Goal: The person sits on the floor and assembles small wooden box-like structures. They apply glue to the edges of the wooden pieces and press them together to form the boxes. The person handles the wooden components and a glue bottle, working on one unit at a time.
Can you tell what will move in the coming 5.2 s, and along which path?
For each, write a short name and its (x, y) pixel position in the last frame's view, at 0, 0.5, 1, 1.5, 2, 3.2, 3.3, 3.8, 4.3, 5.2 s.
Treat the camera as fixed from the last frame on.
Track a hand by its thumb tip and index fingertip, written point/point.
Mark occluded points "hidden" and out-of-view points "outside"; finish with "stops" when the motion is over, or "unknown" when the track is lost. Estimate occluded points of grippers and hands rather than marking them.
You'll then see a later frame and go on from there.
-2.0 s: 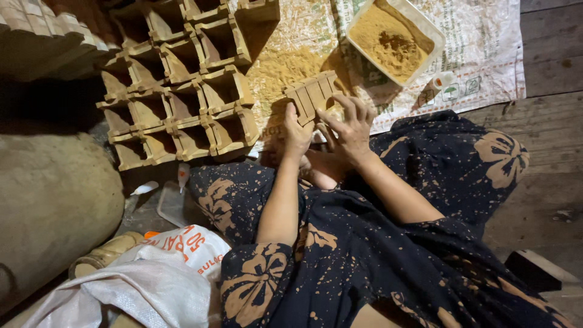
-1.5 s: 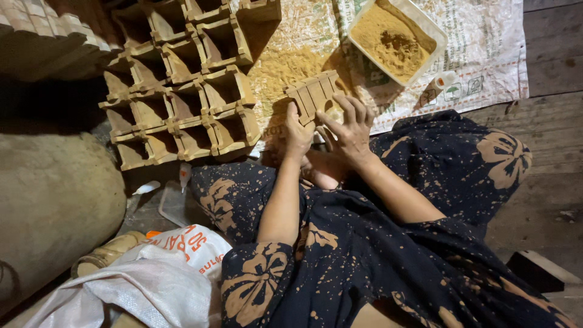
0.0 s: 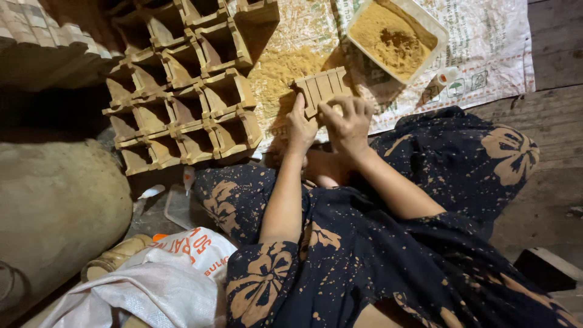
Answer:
left hand: (317, 109)/(307, 95) (315, 106)/(314, 98) (314, 116)/(303, 93) (307, 119)/(304, 93) (322, 114)/(305, 93) (312, 118)/(308, 97) (311, 118)/(307, 96) (315, 117)/(304, 94) (320, 114)/(308, 92) (326, 113)/(313, 95)
right hand: (320, 110)/(320, 106) (309, 129)/(309, 112) (324, 107)/(334, 68) (304, 106)/(323, 72) (393, 52)/(394, 51) (321, 108)/(329, 93) (321, 109)/(331, 92) (315, 105)/(328, 92) (342, 97)/(334, 91) (341, 109)/(336, 108)

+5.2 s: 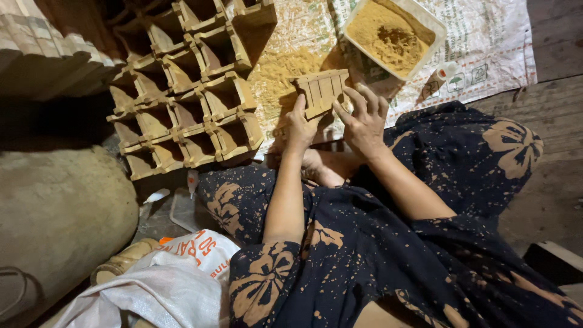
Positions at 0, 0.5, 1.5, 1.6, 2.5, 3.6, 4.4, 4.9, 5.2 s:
left hand: (326, 112)/(313, 94) (325, 113)/(313, 98) (324, 113)/(311, 96) (322, 113)/(310, 96) (305, 120)/(305, 92) (320, 111)/(305, 91) (322, 112)/(311, 98) (317, 109)/(310, 98) (323, 110)/(312, 96)
right hand: (341, 108)/(335, 106) (355, 103)/(349, 101) (336, 110)/(322, 112) (336, 110)/(321, 110) (316, 110)/(317, 76) (389, 45)/(394, 48) (325, 105)/(325, 107) (329, 113)/(320, 110) (329, 108)/(326, 103)

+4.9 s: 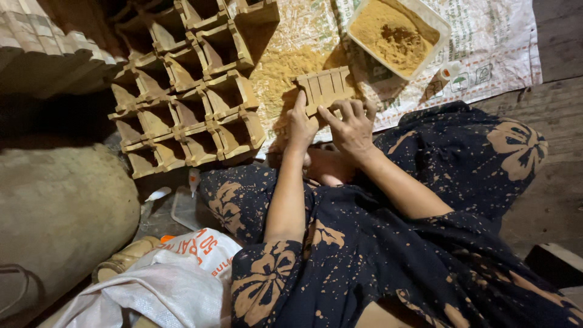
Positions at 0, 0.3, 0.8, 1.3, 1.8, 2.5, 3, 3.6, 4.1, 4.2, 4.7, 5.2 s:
small white glue bottle: (449, 71) (449, 71) (449, 71) (449, 71) (449, 71) (461, 68) (335, 120) (326, 124) (321, 124) stops
left hand: (318, 109)/(312, 97) (325, 109)/(314, 95) (321, 111)/(313, 96) (310, 115)/(311, 94) (324, 108)/(311, 90) (330, 111)/(314, 97) (323, 115)/(307, 91) (311, 119)/(302, 90) (311, 119)/(305, 92) stops
right hand: (331, 112)/(322, 109) (332, 108)/(328, 102) (326, 113)/(323, 112) (318, 91)/(322, 70) (414, 66)/(428, 66) (447, 63)/(458, 67) (335, 124)/(337, 115) (332, 125)/(328, 118) (329, 126)/(323, 120) stops

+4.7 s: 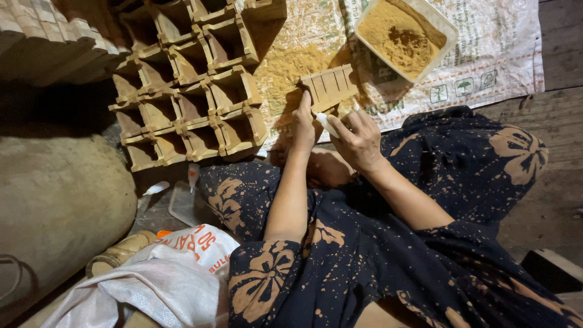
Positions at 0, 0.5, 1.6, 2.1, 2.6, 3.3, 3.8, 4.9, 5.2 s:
grooved wooden box: (329, 87) (328, 87) (329, 88) (329, 88) (328, 88) (307, 74) (306, 82) (298, 95) (304, 100)
small white glue bottle: (327, 123) (327, 124) (348, 113) (356, 108) (366, 103) (461, 81) (443, 85) (452, 74) (450, 74)
left hand: (316, 116)/(313, 89) (317, 120)/(310, 92) (332, 110)/(319, 98) (332, 111)/(319, 100) (331, 111)/(319, 98) (317, 106)/(306, 87) (325, 110)/(308, 107) (287, 99)/(295, 117) (285, 98)/(299, 110)
right hand: (332, 126)/(329, 121) (332, 126)/(329, 121) (355, 116)/(351, 111) (363, 111)/(360, 105) (373, 107)/(371, 100) (448, 81)/(459, 80) (434, 83)/(449, 75) (449, 73)/(467, 60) (397, 58)/(399, 49)

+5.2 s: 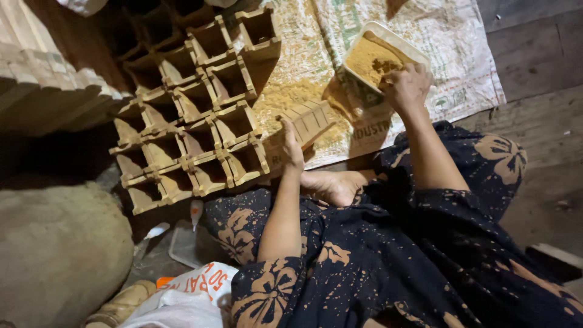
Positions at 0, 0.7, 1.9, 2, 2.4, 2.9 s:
grooved wooden box: (306, 123) (315, 121) (318, 123) stops
left hand: (289, 121)/(301, 132) (310, 129)/(307, 129) (318, 126)/(298, 132) (320, 127)/(299, 132) (322, 132)/(303, 130) (317, 137)/(308, 128)
right hand: (386, 84)/(388, 77) (338, 109)/(341, 103) (387, 73)/(385, 75) (392, 75)/(391, 80) (359, 101)/(360, 103) (336, 116)/(342, 107)

